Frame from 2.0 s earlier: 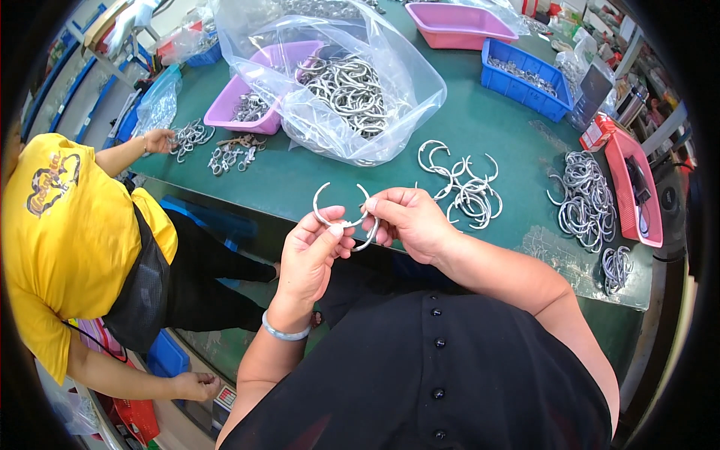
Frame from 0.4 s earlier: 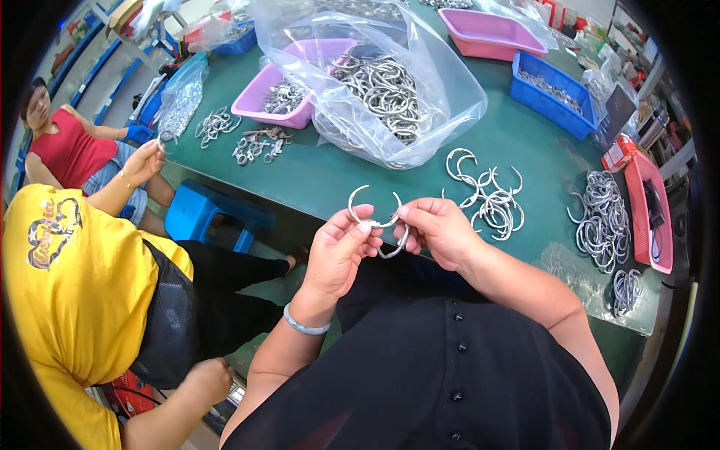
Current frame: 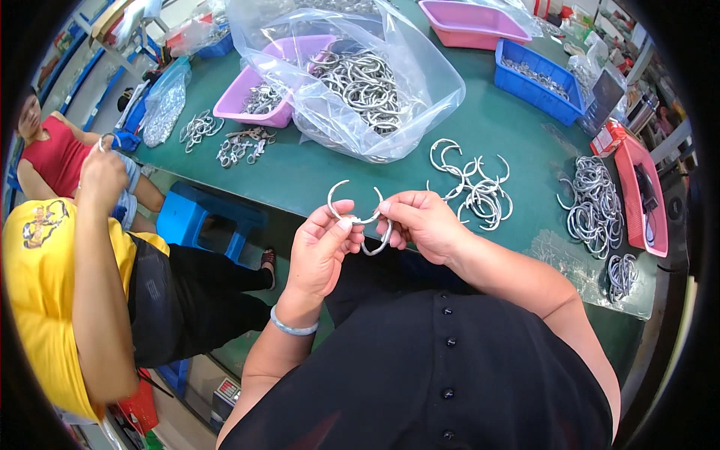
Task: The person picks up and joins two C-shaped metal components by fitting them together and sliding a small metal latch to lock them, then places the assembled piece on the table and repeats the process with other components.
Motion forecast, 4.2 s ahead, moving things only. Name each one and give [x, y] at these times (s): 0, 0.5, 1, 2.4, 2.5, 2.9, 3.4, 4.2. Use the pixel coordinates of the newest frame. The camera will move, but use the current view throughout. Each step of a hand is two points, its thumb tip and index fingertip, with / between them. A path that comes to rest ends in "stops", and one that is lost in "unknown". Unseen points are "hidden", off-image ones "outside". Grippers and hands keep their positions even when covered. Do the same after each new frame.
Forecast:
pair of silver hinged C-shaped rings: [359, 218] [358, 217] [358, 219] [366, 214] [367, 215] [372, 216] [375, 213] [371, 187]
left hand: [346, 220]/[351, 205] [350, 224]/[350, 209] [353, 225]/[353, 219] [346, 227]/[347, 219] [346, 227]/[346, 219] [348, 226]/[351, 222] [348, 215]/[353, 217] [353, 190]/[348, 177]
right hand: [383, 204]/[380, 216] [379, 215]/[378, 220] [377, 217]/[376, 223] [401, 203]/[383, 188] [401, 204]/[384, 188] [391, 212]/[378, 192] [394, 221]/[385, 204] [476, 210]/[469, 203]

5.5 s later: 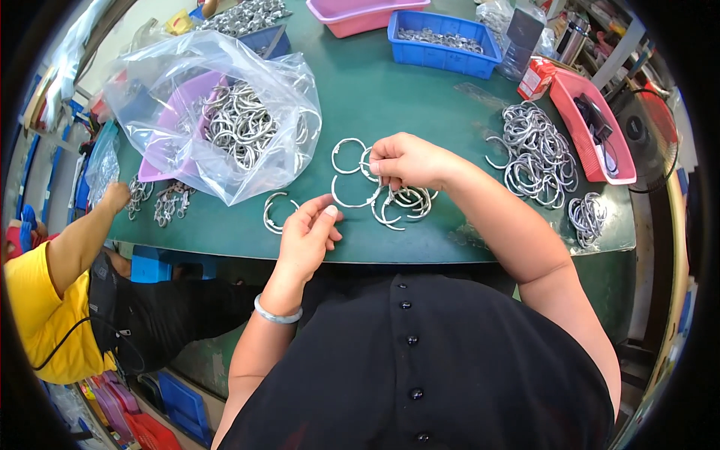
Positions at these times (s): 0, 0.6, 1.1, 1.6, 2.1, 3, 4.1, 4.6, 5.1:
silver hinged open ring: [357, 191] [343, 199] [345, 201] [343, 207] [338, 213] [353, 204] [365, 203] [363, 205] [386, 204]
left hand: [331, 210]/[332, 198] [314, 201]/[329, 204] [313, 203]/[329, 205] [317, 207]/[334, 204] [321, 212]/[338, 205] [331, 221]/[337, 208] [353, 220]/[356, 211] [335, 206]/[353, 214] [367, 212]/[383, 216]
right hand: [374, 170]/[378, 175] [367, 175]/[375, 186] [371, 178]/[374, 187] [359, 189]/[368, 200] [344, 207]/[354, 216] [380, 186]/[372, 188] [381, 197]/[371, 200] [385, 199]/[385, 213] [417, 199]/[413, 208]

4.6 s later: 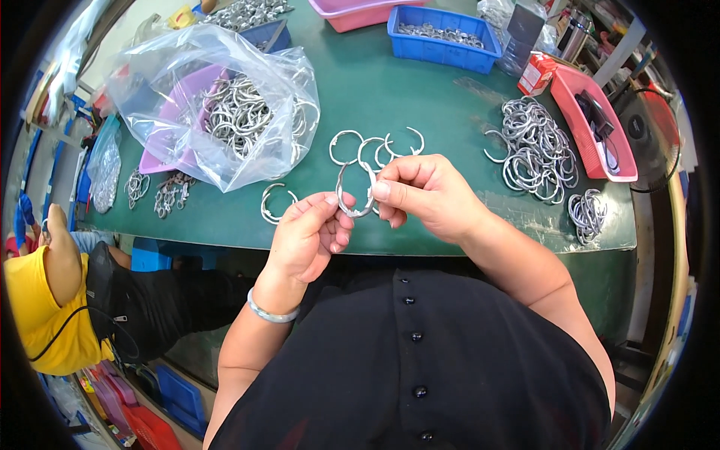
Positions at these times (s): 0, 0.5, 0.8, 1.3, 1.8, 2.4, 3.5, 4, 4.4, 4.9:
silver hinged open ring: [357, 193] [380, 194] [558, 189] [586, 213] hidden hidden hidden hidden hidden hidden
silver hinged open ring: hidden hidden hidden hidden hidden [396, 158] [364, 194] [364, 193] [373, 198] [358, 201]
left hand: [329, 194]/[346, 202] [361, 201]/[378, 205] [363, 204]/[375, 202] [341, 206]/[349, 201] [328, 222]/[336, 215] [327, 215]/[337, 209] [333, 194]/[342, 191] [335, 198]/[341, 194] [340, 218]/[344, 206] [333, 205]/[339, 194]
right hand: [376, 185]/[377, 200] [410, 187]/[406, 196] [569, 187]/[562, 187] [610, 205]/[610, 212] [418, 167]/[412, 155] [396, 161]/[393, 159] [400, 180]/[386, 166] [399, 180]/[388, 163] [406, 188]/[400, 163] [400, 210]/[395, 183]

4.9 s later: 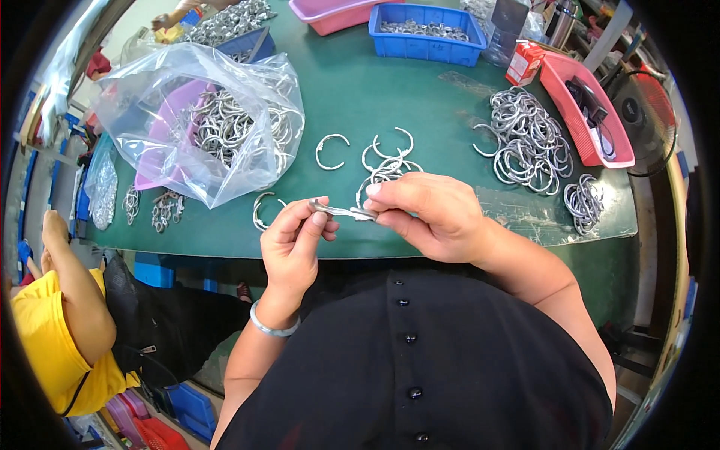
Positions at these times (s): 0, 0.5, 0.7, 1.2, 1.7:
silver hinged open ring: [343, 210] [342, 210] [352, 211] [362, 211] [366, 201]
left hand: [320, 215]/[326, 203] [332, 216]/[345, 211] [337, 216]/[350, 217] [346, 220]/[359, 227] [346, 214]/[358, 226]
right hand: [385, 218]/[375, 192] [371, 222]/[358, 194] [371, 210]/[357, 179] [372, 191]/[360, 169] [381, 171]/[369, 167]

